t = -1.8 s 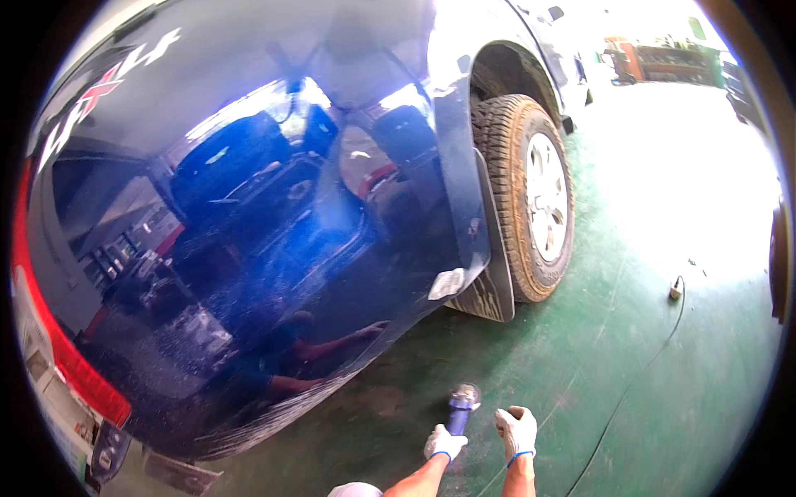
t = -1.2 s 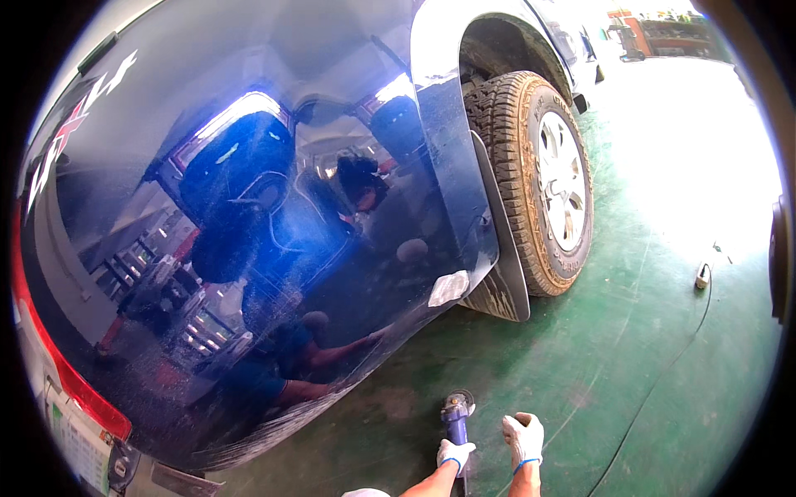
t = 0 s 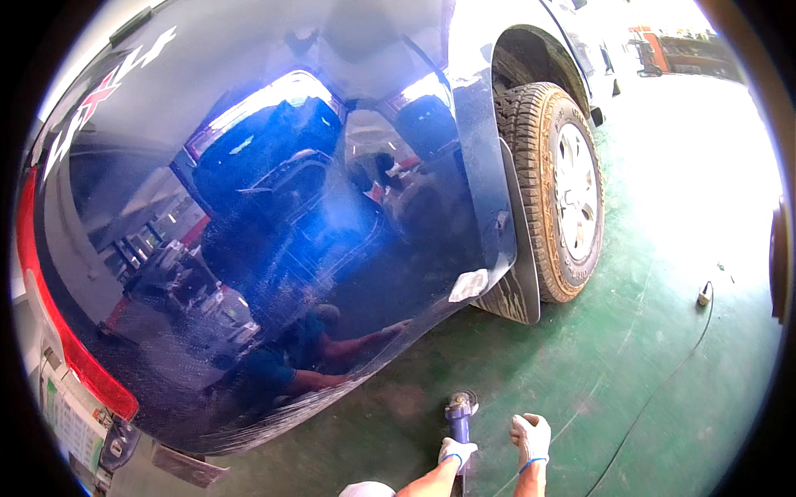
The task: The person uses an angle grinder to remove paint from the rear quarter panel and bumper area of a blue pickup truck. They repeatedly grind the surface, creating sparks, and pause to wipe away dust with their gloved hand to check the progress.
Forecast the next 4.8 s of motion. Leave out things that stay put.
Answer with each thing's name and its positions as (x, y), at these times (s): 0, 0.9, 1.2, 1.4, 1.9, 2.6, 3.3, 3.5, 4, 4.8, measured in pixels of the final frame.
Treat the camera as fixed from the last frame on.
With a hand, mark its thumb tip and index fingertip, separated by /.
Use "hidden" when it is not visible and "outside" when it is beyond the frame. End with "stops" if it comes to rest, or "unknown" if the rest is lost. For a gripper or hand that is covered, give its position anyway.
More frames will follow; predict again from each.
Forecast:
blue angle grinder: (460, 426) (441, 427) (444, 426) (443, 426) (444, 426) (444, 426) (443, 426) (443, 426) (475, 420) (656, 443)
left hand: (478, 447)/(449, 444) (459, 447)/(436, 439) (459, 446)/(441, 437) (458, 446)/(439, 438) (458, 447)/(441, 438) (458, 447)/(440, 438) (459, 446)/(441, 439) (458, 448)/(438, 441) (488, 442)/(472, 436) outside/(517, 481)
right hand: (515, 419)/(522, 416) (494, 420)/(506, 420) (496, 418)/(508, 419) (496, 418)/(506, 420) (495, 419)/(506, 421) (497, 420)/(508, 422) (496, 421)/(506, 423) (495, 424)/(505, 425) (526, 403)/(533, 400) (594, 434)/(605, 424)

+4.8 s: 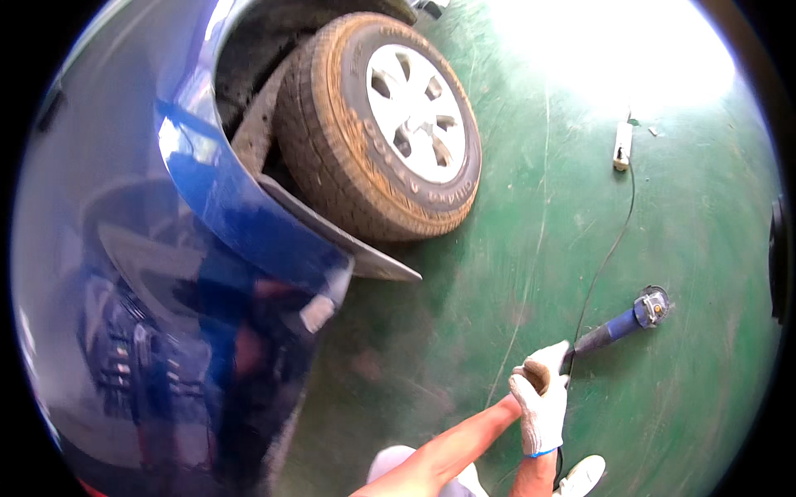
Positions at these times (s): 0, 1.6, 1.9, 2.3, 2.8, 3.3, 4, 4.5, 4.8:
left hand: (514, 419)/(499, 397) (448, 23)/(439, 44) (461, 119)/(458, 143) (553, 29)/(546, 32) outside outside unknown

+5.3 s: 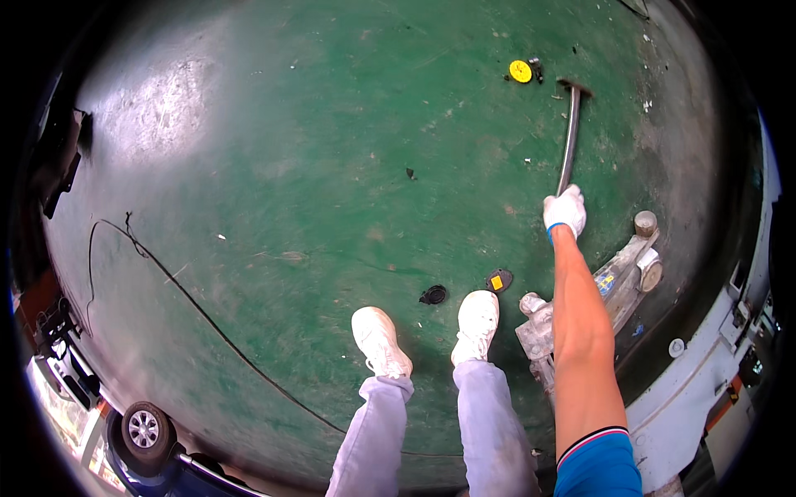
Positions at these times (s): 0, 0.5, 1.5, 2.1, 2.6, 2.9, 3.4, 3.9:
metal-handled hammer: (571, 139) (583, 308) hidden (79, 358) (77, 366) (88, 352) (54, 356) (55, 349)
left hand: outside outside (287, 488)/(295, 485) (234, 485)/(241, 480) (155, 456)/(157, 455) (114, 444)/(118, 442) (128, 421)/(129, 422) (122, 420)/(124, 420)
right hand: (551, 198)/(567, 192) (513, 346)/(530, 361) (217, 445)/(220, 440) (97, 357)/(97, 354) (86, 366)/(87, 369) (99, 356)/(100, 353) (57, 353)/(57, 353) (58, 349)/(57, 350)

